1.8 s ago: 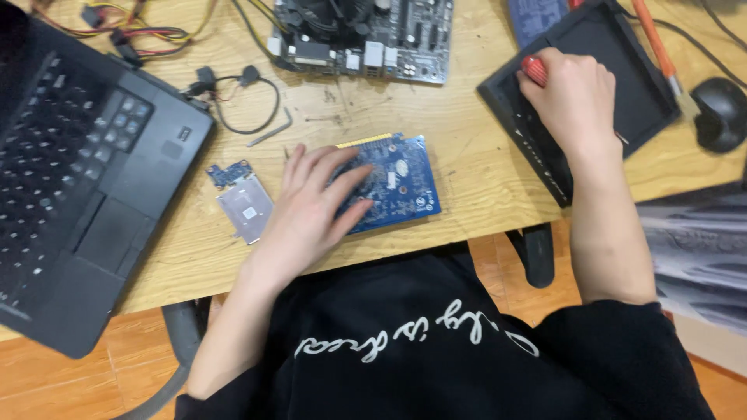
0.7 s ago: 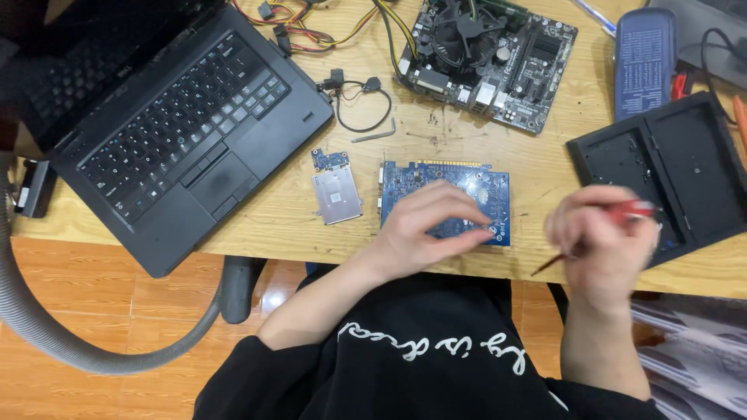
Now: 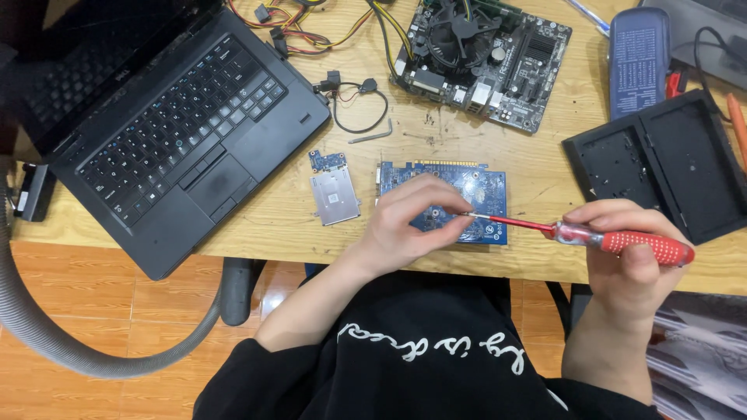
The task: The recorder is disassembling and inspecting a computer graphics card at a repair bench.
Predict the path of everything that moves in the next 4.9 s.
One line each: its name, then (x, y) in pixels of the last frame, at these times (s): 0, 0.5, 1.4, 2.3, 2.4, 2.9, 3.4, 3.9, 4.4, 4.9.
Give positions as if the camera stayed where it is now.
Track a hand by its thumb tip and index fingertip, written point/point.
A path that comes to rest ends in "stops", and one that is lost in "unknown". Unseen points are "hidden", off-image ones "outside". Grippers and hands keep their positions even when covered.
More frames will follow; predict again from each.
red screwdriver: (584, 236) (586, 236) (584, 229) (591, 178) (575, 172) (556, 160) (505, 145) (495, 133) (495, 138) (510, 137)
left hand: (466, 222)/(463, 207) (472, 228)/(467, 216) (472, 228)/(469, 216) (467, 210)/(468, 184) (467, 214)/(468, 187) (467, 215)/(469, 188) (465, 216)/(467, 188) (485, 163)/(486, 144) (488, 164)/(499, 136) (513, 159)/(511, 133)
right hand: (635, 250)/(600, 230) (629, 246)/(597, 230) (614, 233)/(596, 221) (613, 168)/(600, 174) (596, 159)/(583, 164) (557, 148)/(555, 153) (488, 149)/(506, 122) (467, 138)/(511, 122) (504, 136)/(503, 105) (517, 137)/(532, 94)

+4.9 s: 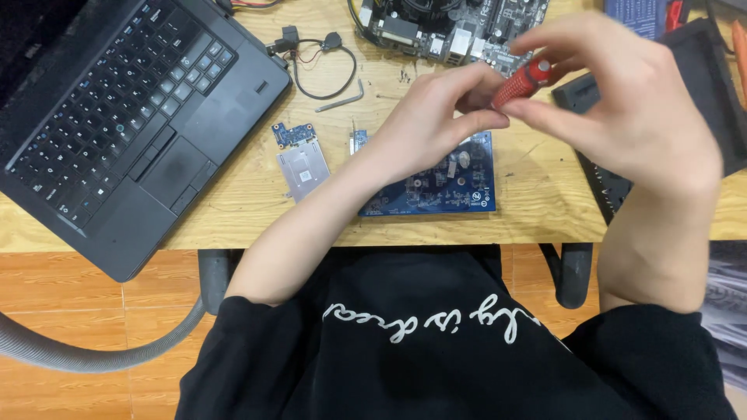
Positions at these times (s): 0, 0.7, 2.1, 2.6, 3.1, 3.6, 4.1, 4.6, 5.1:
red screwdriver: (504, 98) (503, 93) (496, 104) (504, 108) (507, 102) (503, 105) (503, 99) (496, 106) (490, 104)
left hand: (507, 123)/(504, 92) (502, 121)/(505, 88) (495, 126)/(499, 81) (504, 140)/(508, 93) (462, 145)/(470, 127) (462, 142)/(463, 133) (454, 131)/(466, 121) (484, 133)/(492, 105) (477, 135)/(477, 120)
right hand: (513, 99)/(533, 46) (501, 95)/(519, 47) (507, 117)/(509, 69) (500, 117)/(510, 80) (507, 106)/(520, 67) (509, 111)/(517, 74) (507, 96)/(523, 61) (486, 122)/(515, 70) (485, 129)/(510, 88)

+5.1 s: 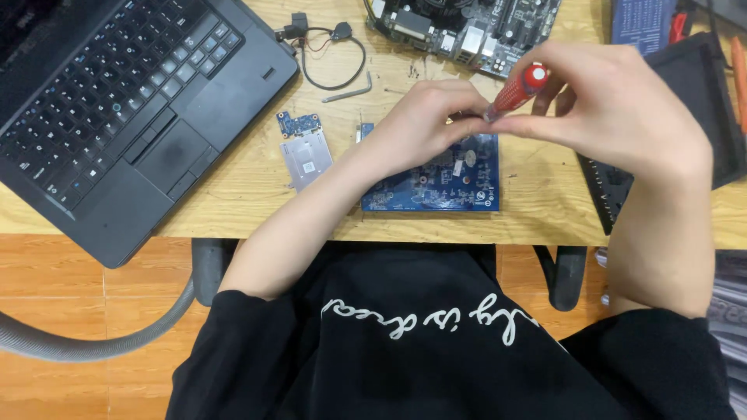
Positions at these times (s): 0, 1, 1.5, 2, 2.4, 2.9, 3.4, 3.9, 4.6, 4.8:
red screwdriver: (505, 100) (560, 87) (612, 89) (575, 122) (502, 159) (473, 178) (469, 186) (468, 188) (466, 189) (482, 178)
small silver screw: hidden (470, 137) (505, 115) (460, 163) hidden hidden hidden hidden hidden hidden
left hand: (489, 131)/(490, 116) (418, 188)/(427, 133) (415, 194)/(437, 115) (415, 185)/(434, 129) (411, 171)/(432, 137) (412, 172)/(433, 137) (417, 193)/(422, 175) (422, 193)/(423, 182) (414, 189)/(424, 177) (411, 185)/(424, 173)
right hand: (500, 126)/(528, 86) (526, 108)/(528, 94) (595, 94)/(579, 96) (551, 126)/(540, 129) (473, 170)/(469, 163) (451, 189)/(451, 182) (447, 193)/(449, 183) (447, 195)/(449, 178) (449, 195)/(447, 180) (454, 189)/(455, 179)

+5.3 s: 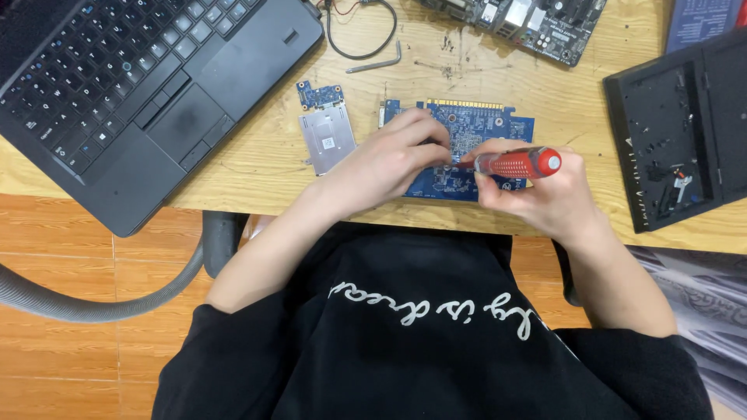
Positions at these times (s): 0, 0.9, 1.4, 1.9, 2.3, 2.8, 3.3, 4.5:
blue graphics card: (458, 150) (450, 148) (450, 148) (450, 148) (450, 148) (450, 148) (450, 148) (444, 145)
red screwdriver: (502, 163) (485, 167) (477, 182) (475, 168) (465, 183) (461, 190) (452, 192) (404, 193)
left hand: (431, 170)/(446, 161) (458, 179)/(455, 161) (446, 167)/(461, 155) (453, 169)/(453, 152) (453, 173)/(460, 158) (458, 175)/(461, 156) (460, 174)/(467, 157) (415, 199)/(436, 111)
right hand: (479, 175)/(482, 168) (473, 174)/(474, 150) (516, 191)/(508, 147) (478, 167)/(519, 125) (496, 199)/(482, 149) (466, 185)/(509, 160) (482, 198)/(485, 159) (501, 190)/(492, 155)

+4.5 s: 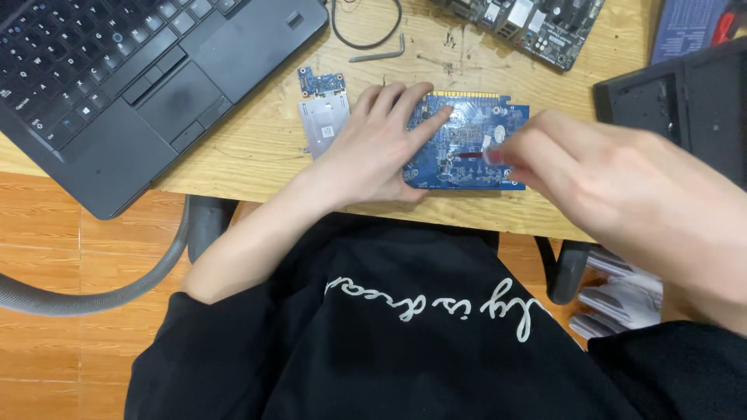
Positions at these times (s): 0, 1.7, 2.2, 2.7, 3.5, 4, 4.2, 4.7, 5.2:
blue graphics card: (452, 141) (456, 143) (461, 141) (531, 168) (556, 172) (560, 184) (559, 182) (484, 141) (486, 146)
red screwdriver: (496, 156) (657, 73) (570, 136) (572, 145) stops
left hand: (418, 194)/(447, 107) (415, 192)/(458, 104) (460, 210)/(519, 103) (507, 228)/(597, 115) (533, 212)/(614, 115) (506, 220)/(601, 130) (504, 219)/(601, 127) (480, 204)/(522, 84) (477, 206)/(531, 90)
right hand: (517, 184)/(511, 149) (672, 81)/(673, 60) (570, 155)/(588, 131) (627, 176)/(560, 132) (621, 187)/(590, 146) (633, 209)/(611, 148) (634, 208)/(609, 146) (591, 153)/(586, 107) (521, 175)/(534, 120)

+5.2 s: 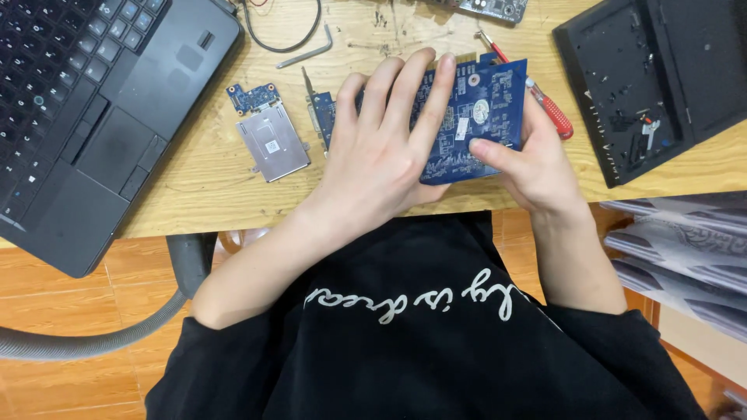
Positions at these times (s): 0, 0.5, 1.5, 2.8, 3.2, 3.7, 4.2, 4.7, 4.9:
blue graphics card: (425, 126) (418, 128) (397, 136) (400, 135) (401, 135) (403, 133) (403, 134) (389, 136) (389, 136)
small silver screw: (477, 35) (477, 35) (487, 38) (657, 80) (649, 51) hidden hidden hidden hidden
small screw: hidden hidden hidden hidden hidden hidden (618, 80) (584, 144) (546, 168)
left hand: (434, 188)/(445, 61) (427, 185)/(432, 67) (410, 192)/(417, 79) (411, 195)/(420, 87) (413, 194)/(420, 88) (413, 193)/(424, 85) (415, 195)/(423, 87) (500, 184)/(509, 118) (528, 176)/(541, 149)
right hand: (472, 146)/(479, 81) (538, 127)/(535, 108) (499, 70)/(513, 38) (712, 77)/(650, 106) (708, 36)/(676, 61) (714, 74)/(713, 51) (628, 100)/(632, 84) (572, 133)/(608, 125) (535, 167)/(567, 152)

